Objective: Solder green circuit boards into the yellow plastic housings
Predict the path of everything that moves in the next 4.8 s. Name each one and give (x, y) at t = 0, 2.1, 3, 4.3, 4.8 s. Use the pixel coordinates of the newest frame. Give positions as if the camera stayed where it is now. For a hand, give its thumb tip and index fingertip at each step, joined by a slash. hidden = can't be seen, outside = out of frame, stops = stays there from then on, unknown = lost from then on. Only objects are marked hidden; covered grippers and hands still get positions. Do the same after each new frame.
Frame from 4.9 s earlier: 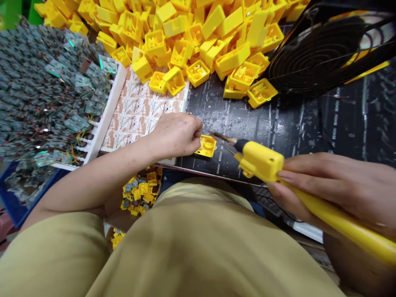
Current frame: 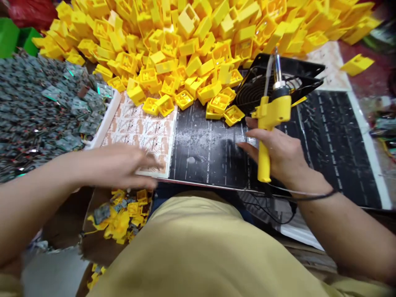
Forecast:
yellow soldering gun: (275, 111) (217, 141) (197, 144) hidden (250, 154)
green circuit board: hidden hidden (32, 120) (160, 163) (167, 165)
left hand: (168, 168)/(179, 135) (182, 174)/(188, 153) (52, 127)/(51, 108) (162, 151)/(164, 152) (172, 155)/(173, 156)
right hand: (240, 144)/(243, 135) (203, 172)/(199, 150) (192, 166)/(180, 161) unknown

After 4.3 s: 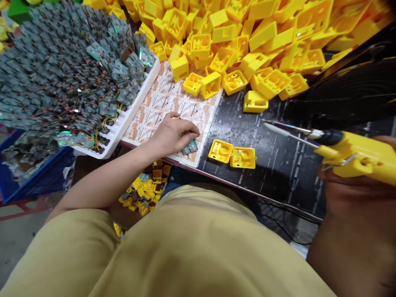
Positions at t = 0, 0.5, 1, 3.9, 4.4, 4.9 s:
yellow soldering gun: hidden (321, 165) hidden (328, 134) (295, 139) (268, 143)
yellow plastic housing: (220, 151) (220, 151) (220, 151) (220, 151) (212, 156) hidden
green circuit board: (190, 148) (199, 153) hidden hidden hidden hidden
left hand: (195, 135)/(196, 138) (207, 142)/(207, 144) (211, 138)/(211, 143) (210, 148)/(207, 147) (212, 170)/(217, 149) (108, 132)/(103, 120)

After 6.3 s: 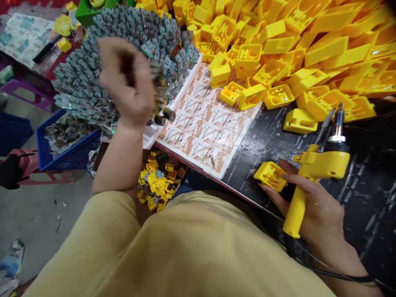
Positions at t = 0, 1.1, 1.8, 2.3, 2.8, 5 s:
yellow soldering gun: (324, 164) (345, 167) outside hidden hidden (350, 231)
bunch of wired circuit boards: (158, 92) hidden (213, 107) stops
left hand: (148, 63)/(147, 71) (225, 128)/(229, 126) (253, 156)/(244, 147) (254, 161)/(251, 162) (255, 173)/(250, 174) (258, 165)/(255, 166)
right hand: (262, 186)/(280, 172) (267, 190)/(290, 178) (311, 207)/(329, 209) unknown

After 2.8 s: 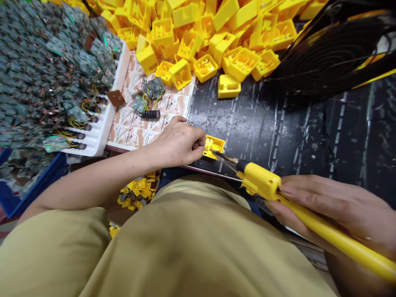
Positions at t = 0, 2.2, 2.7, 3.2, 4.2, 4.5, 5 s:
yellow soldering gun: hidden (260, 170) (284, 169) (302, 133) (280, 141) (289, 137) (245, 124)
yellow plastic housing: (165, 72) (165, 72) (165, 72) (165, 72) (165, 72) (176, 94) (195, 133)
yellow plastic housing: (181, 74) (181, 74) (181, 74) (181, 74) (181, 74) (186, 71) (221, 159)
left hand: (200, 147)/(199, 150) (202, 140)/(201, 141) (203, 139)/(200, 140) (203, 139)/(201, 139) (160, 150)/(166, 132) (190, 84)/(189, 68) (202, 139)/(198, 115)

